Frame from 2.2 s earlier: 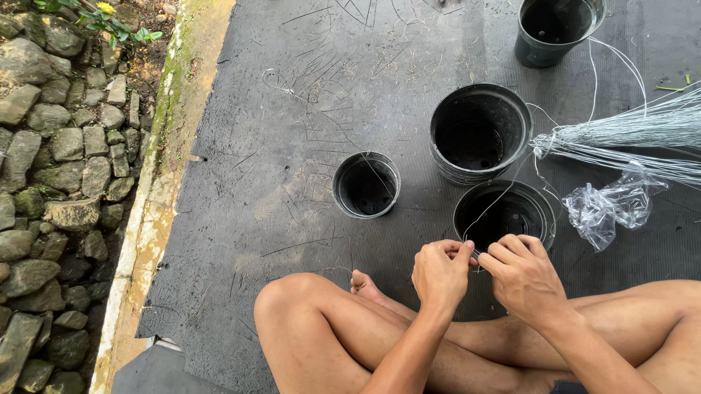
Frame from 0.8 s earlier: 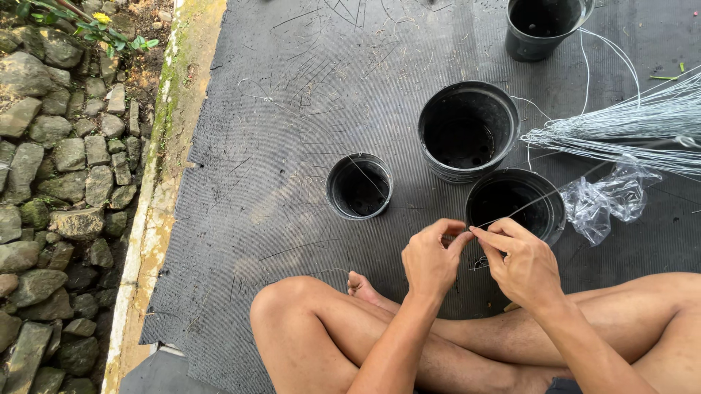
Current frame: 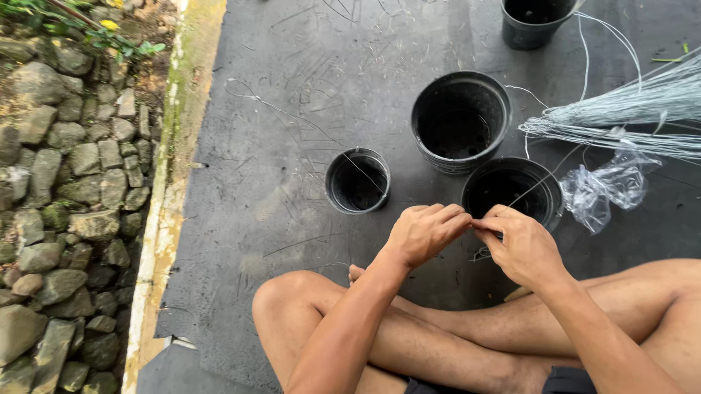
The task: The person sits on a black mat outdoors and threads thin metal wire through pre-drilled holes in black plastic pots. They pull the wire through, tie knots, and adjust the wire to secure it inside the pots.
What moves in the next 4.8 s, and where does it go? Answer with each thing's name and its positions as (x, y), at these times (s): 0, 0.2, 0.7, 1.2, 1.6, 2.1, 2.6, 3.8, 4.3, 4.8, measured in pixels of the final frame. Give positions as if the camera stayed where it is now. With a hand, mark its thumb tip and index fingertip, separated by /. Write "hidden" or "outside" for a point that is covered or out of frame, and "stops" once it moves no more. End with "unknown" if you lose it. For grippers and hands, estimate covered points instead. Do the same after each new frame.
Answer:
black plastic pot with wire hanger: (512, 199) (514, 199) (524, 196) (524, 198) (532, 201) (531, 203) (531, 203) (538, 235) (555, 258) (470, 280)
left hand: (467, 225)/(464, 219) (468, 222)/(467, 215) (476, 207)/(472, 205) (472, 201)/(467, 203) (479, 205)/(474, 204) (461, 221)/(456, 213) (510, 212)/(473, 176) (635, 147)/(626, 161) (626, 83)/(603, 81) (393, 134)/(404, 137)
right hand: (478, 229)/(473, 223) (478, 226)/(475, 221) (481, 219)/(478, 208) (478, 228)/(476, 206) (489, 235)/(484, 213) (510, 256)/(512, 245) (571, 213)/(583, 196) (549, 224)/(543, 205) (594, 230)/(592, 222) (463, 209)/(465, 195)

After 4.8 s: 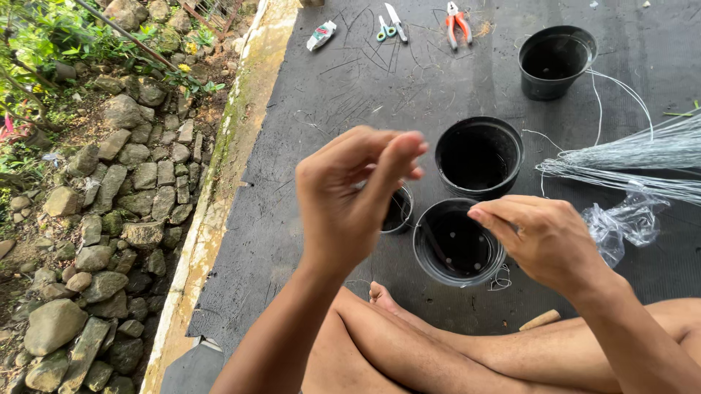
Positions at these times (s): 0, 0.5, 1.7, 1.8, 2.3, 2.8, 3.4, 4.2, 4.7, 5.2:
black plastic pot with wire hanger: (459, 242) (410, 252) (438, 305) (437, 304) (413, 283) (444, 288) (451, 274) (460, 273) stops
left hand: (411, 142)/(420, 148) (380, 185)/(389, 190) (441, 239)/(455, 275) (430, 231)/(444, 270) (366, 175)/(384, 215) (392, 237)/(372, 195) (457, 329)/(445, 315) (457, 318)/(453, 309) (467, 323)/(458, 314) (467, 319)/(459, 312)
right hand: (472, 221)/(474, 210) (441, 229)/(446, 223) (435, 246)/(444, 232) (437, 247)/(447, 238) (440, 256)/(447, 256) (449, 266)/(462, 269) (464, 260)/(482, 271) (475, 264)/(489, 273) (475, 266)/(489, 270) (477, 268)/(495, 274)

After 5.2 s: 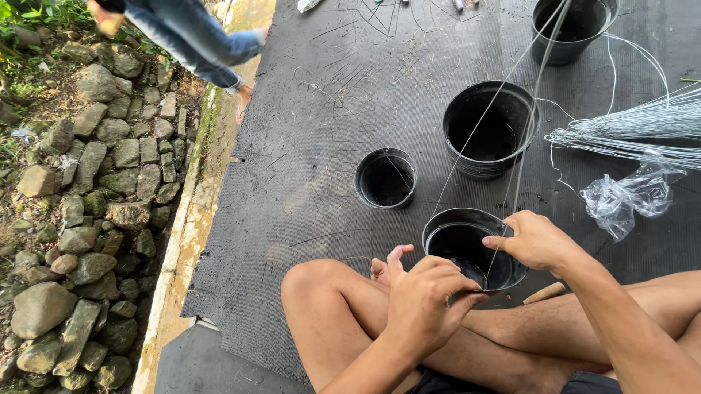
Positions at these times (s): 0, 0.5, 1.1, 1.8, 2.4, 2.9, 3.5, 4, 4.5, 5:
black plastic pot with wire hanger: (473, 252) (476, 246) (468, 232) (442, 218) (435, 212) (447, 222) (455, 212) (449, 231) (454, 221) (471, 192)
left hand: (482, 296)/(474, 288) (483, 288)/(478, 283) (481, 275)/(477, 273) (485, 251)/(483, 246) (475, 249)/(473, 245) (478, 264)/(480, 258) (478, 259)/(474, 253) (449, 267)/(436, 252) (367, 210)/(365, 196) (363, 190)/(342, 182)
right hand: (485, 242)/(504, 249) (486, 239)/(514, 248) (504, 212)/(512, 214) (495, 249)/(490, 227) (487, 249)/(483, 223) (491, 260)/(491, 233) (507, 241)/(493, 227) (489, 247)/(494, 219) (494, 237)/(497, 215) (520, 204)/(519, 185)

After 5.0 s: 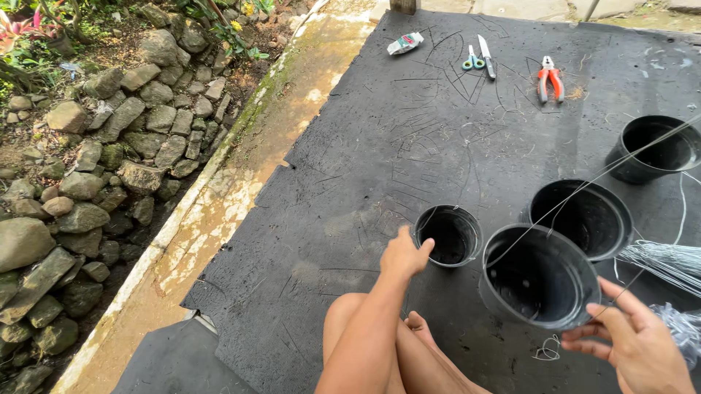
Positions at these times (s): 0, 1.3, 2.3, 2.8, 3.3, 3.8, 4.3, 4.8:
black plastic pot with wire hanger: (538, 277) (474, 253) (483, 261) (488, 259) (492, 257) (512, 259) (546, 247) (579, 222)
small black plastic pot with wire hanger: (447, 236) (458, 262) (463, 271) (466, 269) (471, 269) (470, 282) (474, 271) (479, 261)
left hand: (428, 239)/(404, 225) (432, 259)/(426, 239) (441, 268)/(434, 269) (442, 267)/(438, 269) (448, 252)/(440, 254) (454, 240)/(451, 239) (459, 247)/(454, 241) (448, 241)/(447, 235)
right hand: (594, 307)/(590, 287) (494, 280)/(505, 264) (505, 284)/(504, 272) (500, 275)/(507, 286) (507, 274)/(506, 289) (530, 278)/(539, 292) (574, 262)/(578, 283) (606, 240)/(611, 262)

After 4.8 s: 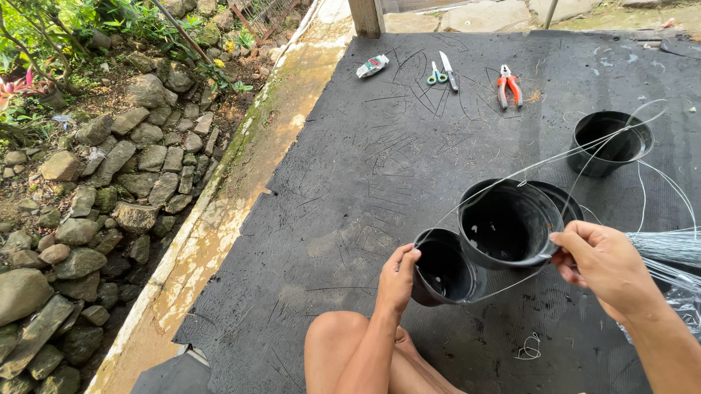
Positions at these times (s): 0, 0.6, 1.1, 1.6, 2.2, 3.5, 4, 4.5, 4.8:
black plastic pot with wire hanger: (509, 224) (494, 221) (624, 219) (456, 283) (444, 225) (450, 229) stops
small black plastic pot with wire hanger: (445, 268) (452, 281) (387, 237) (350, 228) (382, 233) stops
left hand: (414, 252)/(417, 246) (411, 251)/(424, 262) (345, 244)/(369, 243) (350, 253)/(348, 251) (378, 248)/(360, 253) (568, 268)/(566, 252) (592, 250)/(585, 246) (657, 202)/(666, 180) (624, 168)/(623, 167)
right hand: (555, 237)/(561, 257) (528, 205)/(547, 219) (627, 192)/(649, 196) (493, 282)/(491, 297) (458, 237)/(456, 248) outside outside (614, 375)/(632, 377) (610, 371)/(627, 374)

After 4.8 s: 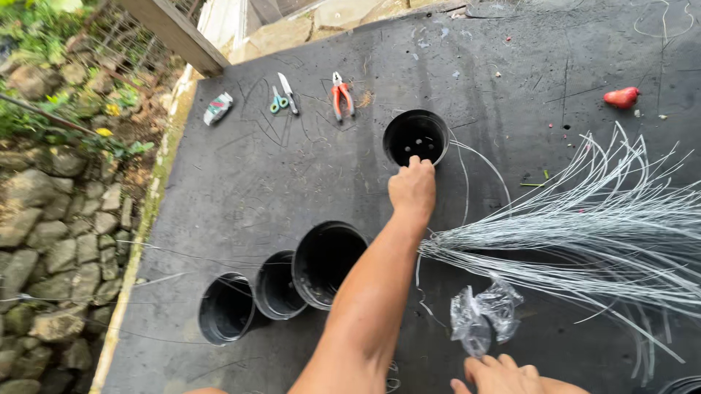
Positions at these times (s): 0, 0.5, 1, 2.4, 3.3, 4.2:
black plastic pot with wire hanger: (280, 286) (280, 286) (280, 286) (267, 295) (264, 296) (255, 302)
black plastic pot: (416, 140) (461, 182) (361, 368) (328, 350) (328, 350) (316, 350)
wooden-handled awl: outside outside outside (412, 386) (379, 374) (382, 367)
left hand: (424, 170)/(425, 169) (408, 191)/(416, 191) outside/(324, 381) (242, 320)/(253, 318) (272, 325)/(288, 330) outside
right hand: (458, 386)/(478, 381) (462, 391)/(482, 380) outside (381, 389)/outside (350, 373)/outside (362, 376)/(359, 391)

